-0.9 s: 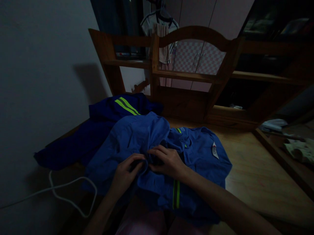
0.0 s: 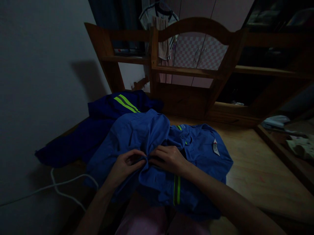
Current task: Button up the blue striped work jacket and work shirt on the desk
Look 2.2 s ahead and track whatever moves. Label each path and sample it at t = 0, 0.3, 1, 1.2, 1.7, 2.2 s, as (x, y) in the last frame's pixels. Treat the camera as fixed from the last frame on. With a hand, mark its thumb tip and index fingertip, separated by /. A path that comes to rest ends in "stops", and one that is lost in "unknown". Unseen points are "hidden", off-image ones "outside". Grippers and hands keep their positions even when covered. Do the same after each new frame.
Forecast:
left hand: (145, 161)/(145, 156) (144, 162)/(143, 158) (141, 165)/(142, 161) (131, 156)/(132, 149) (134, 153)/(131, 149) (134, 158)/(131, 154)
right hand: (152, 162)/(150, 156) (152, 161)/(150, 157) (153, 161)/(148, 155) (158, 159)/(153, 156) (162, 159)/(154, 155) (161, 158)/(155, 155)

